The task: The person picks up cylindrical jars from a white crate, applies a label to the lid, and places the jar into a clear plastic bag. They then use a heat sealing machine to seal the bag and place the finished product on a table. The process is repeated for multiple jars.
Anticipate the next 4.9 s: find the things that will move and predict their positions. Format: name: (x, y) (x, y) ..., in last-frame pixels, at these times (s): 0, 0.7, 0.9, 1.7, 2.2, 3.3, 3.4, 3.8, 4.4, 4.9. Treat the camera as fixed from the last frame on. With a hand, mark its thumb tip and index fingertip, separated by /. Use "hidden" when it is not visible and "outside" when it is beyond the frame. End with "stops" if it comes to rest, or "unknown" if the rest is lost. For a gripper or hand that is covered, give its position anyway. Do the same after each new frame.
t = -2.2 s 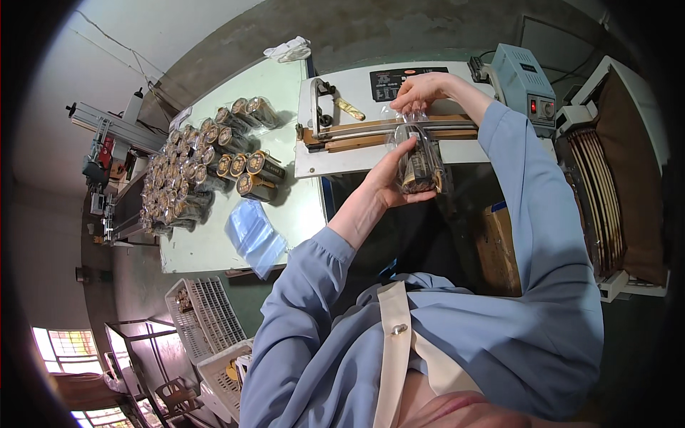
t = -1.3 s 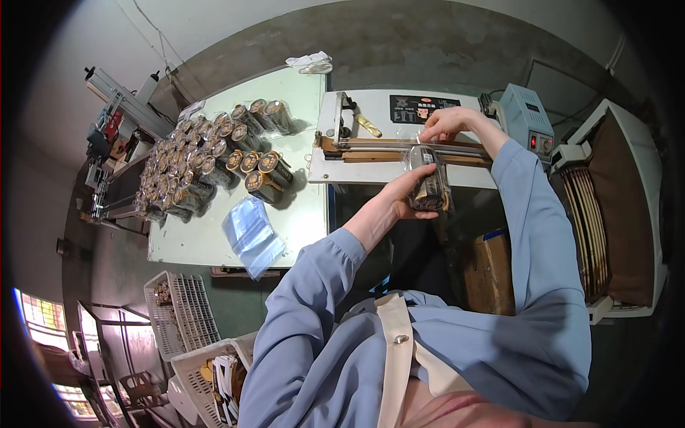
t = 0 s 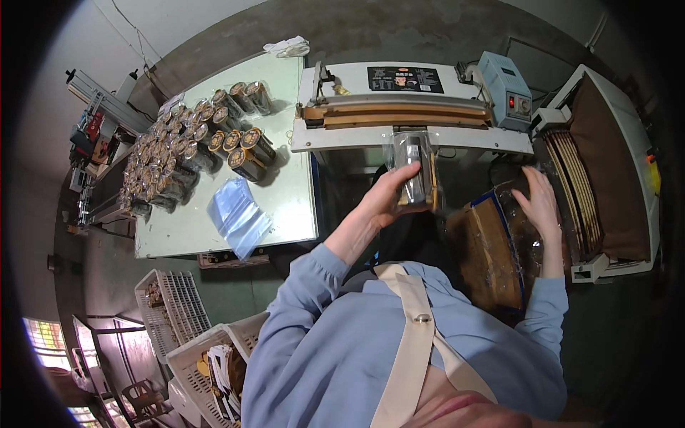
labeled jar in clear plastic bag: (413, 170) (382, 209) (396, 209) (374, 211) (328, 197) (185, 187) (186, 182) (190, 172) (177, 186) hidden
left hand: (416, 164)/(427, 166) (401, 226)/(382, 192) (405, 214)/(402, 196) (355, 196)/(382, 195) (328, 232)/(310, 230) (202, 186)/(186, 193) (203, 181)/(187, 189) (206, 170)/(188, 181) (160, 243)/(140, 243) (243, 412)/(242, 415)
right hand: (519, 192)/(527, 169) (522, 197)/(528, 196) (532, 246)/(541, 231) (386, 215)/(365, 194) (340, 210)/(321, 186) (367, 219)/(357, 204) (369, 219)/(361, 207) (369, 216)/(362, 207) (362, 211)/(357, 204) (348, 223)/(344, 222)

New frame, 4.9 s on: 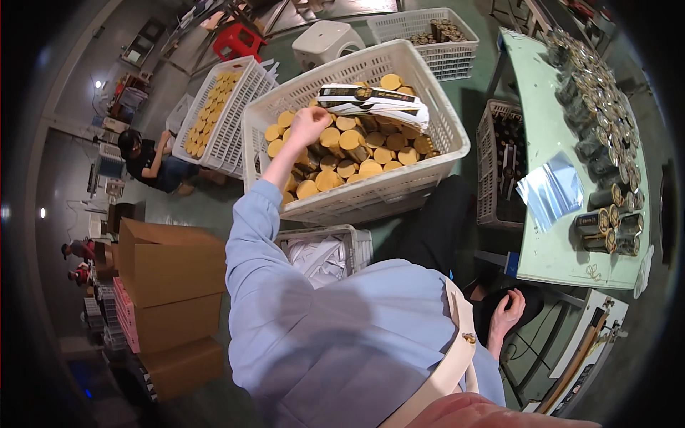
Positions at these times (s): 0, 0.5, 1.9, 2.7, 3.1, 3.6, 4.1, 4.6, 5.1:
cylindrical jar with plain bamboo lid: hidden hidden hidden hidden hidden (358, 143) (358, 145) (414, 118) (557, 242)
left hand: (333, 115)/(328, 111) (376, 103)/(373, 95) (380, 98)/(380, 91) (383, 101)/(379, 101) (371, 134)/(371, 119) (350, 151)/(358, 131) (356, 155)/(362, 136) (403, 128)/(415, 105) (546, 238)/(565, 236)
right hand: (508, 298)/(511, 295) (497, 289)/(497, 285) (484, 284)/(485, 282) (484, 283)/(484, 281) (482, 287)/(482, 285) (480, 276)/(480, 274) (475, 277)/(476, 275) (476, 272)/(477, 271) (494, 295)/(496, 292)

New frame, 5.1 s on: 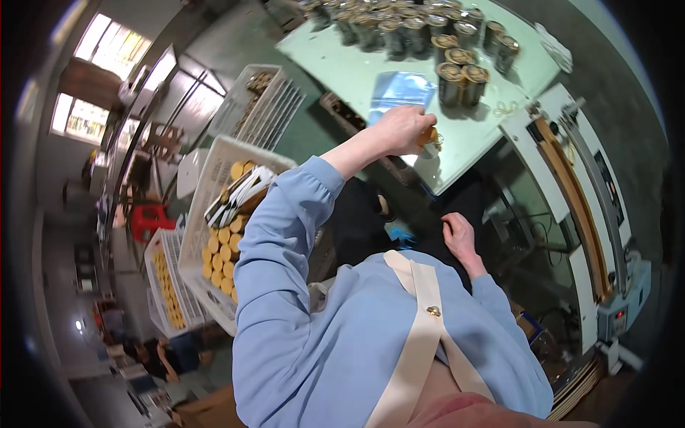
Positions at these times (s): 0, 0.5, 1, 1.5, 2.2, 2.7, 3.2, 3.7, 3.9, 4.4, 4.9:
cylindrical jar with plain bamboo lid: (425, 139) (441, 130) stops
left hand: (414, 148)/(428, 127) (434, 140)/(447, 116) (434, 159)/(440, 123) (344, 138)/(333, 114) (236, 204)/(236, 195) (238, 203)/(237, 192) (230, 199)/(230, 201) (240, 200)/(237, 204) (242, 192)/(236, 191) (253, 184)/(249, 181) (254, 183)/(253, 179)

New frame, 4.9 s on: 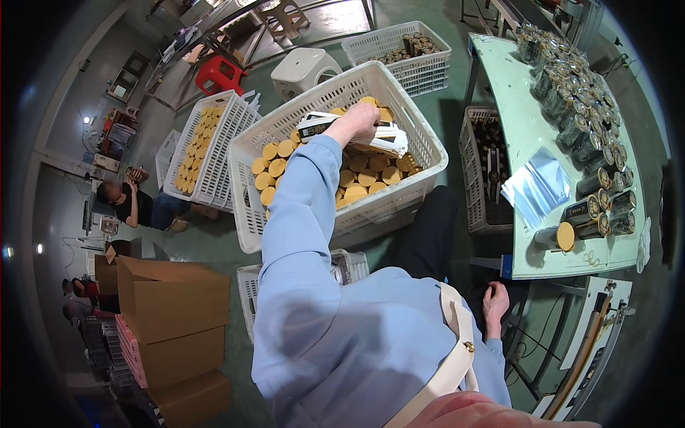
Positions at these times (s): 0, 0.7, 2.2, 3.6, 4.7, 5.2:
black and gold label strip: (348, 122) (348, 123) (394, 222) (375, 252) (378, 249) (378, 237)
white label backing strip: hidden hidden (397, 224) (381, 257) (385, 255) (390, 244)
left hand: (374, 128)/(375, 123) (377, 130)/(375, 124) (412, 265)/(408, 259) (423, 263)/(426, 268) (431, 266)/(432, 267) (428, 264)/(430, 263)
right hand: (492, 287)/(492, 285) (491, 288)/(492, 285) (442, 239)/(434, 225) (430, 263)/(429, 254) (434, 260)/(432, 267) (433, 262)/(428, 263)

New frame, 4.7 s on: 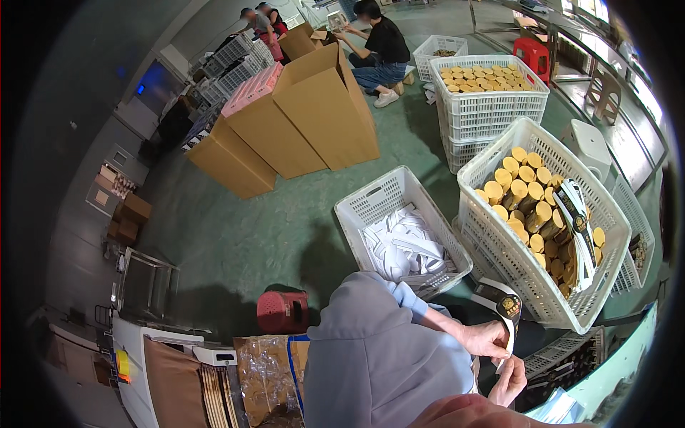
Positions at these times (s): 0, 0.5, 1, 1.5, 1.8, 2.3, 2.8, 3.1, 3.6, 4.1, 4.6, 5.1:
black and gold label strip: (508, 306) (518, 302) (506, 303) (512, 304) (527, 343) (533, 371) (526, 353) (514, 347) (543, 346) (527, 379) (523, 393) outside
white label backing strip: (505, 315) (515, 315) (505, 316) (509, 314) (489, 330) (407, 236) hidden hidden hidden hidden hidden hidden
left hand: (506, 358)/(503, 360) (507, 355)/(505, 356) (509, 355)/(510, 354) (502, 359)/(504, 357) (461, 309)/(463, 305) (373, 251)/(372, 251) (513, 319)/(508, 333) (526, 340)/(521, 351) (534, 351)/(533, 356) (513, 380)/(510, 382) (509, 388)/(511, 389) (496, 421)/(502, 421)
right hand: (513, 359)/(503, 359) (510, 359)/(505, 355) (514, 358)/(510, 354) (518, 360)/(510, 363) (542, 373)/(535, 380) (551, 390)/(547, 387) (538, 366)/(535, 368) (498, 367)/(501, 366) (537, 374)/(529, 367) (550, 383)/(552, 375) (545, 405)/(548, 400) outside

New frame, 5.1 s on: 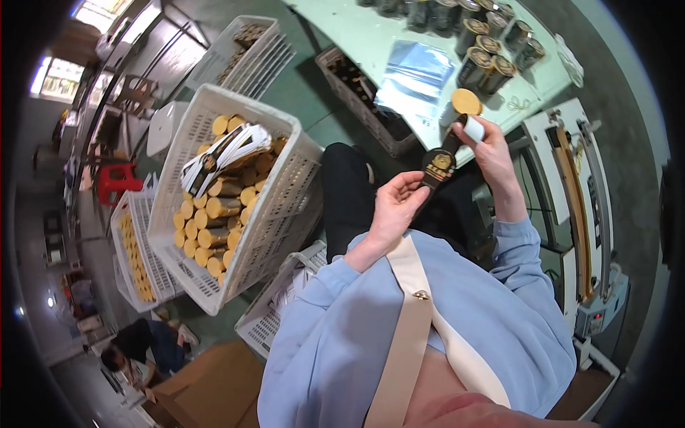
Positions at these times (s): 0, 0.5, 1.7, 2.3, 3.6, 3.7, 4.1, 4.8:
cylindrical jar with plain bamboo lid: (461, 108) (461, 108) (461, 108) (461, 108) (443, 111) stops
black and gold label strip: (439, 165) (413, 144) hidden hidden (544, 200) (548, 193) (520, 152) (459, 147)
left hand: (428, 189)/(427, 177) (408, 176)/(405, 173) (395, 174)/(393, 171) (505, 196)/(518, 190) (471, 305)/(484, 281) (483, 313)/(496, 289) (505, 170)/(507, 166) (445, 168)/(446, 164)
right hand: (460, 127)/(456, 125) (424, 103)/(415, 98) (431, 98)/(452, 67) (442, 123)/(471, 93) (432, 124)/(469, 93) (431, 124)/(468, 92) (471, 156)/(476, 137) (478, 136)/(476, 135)

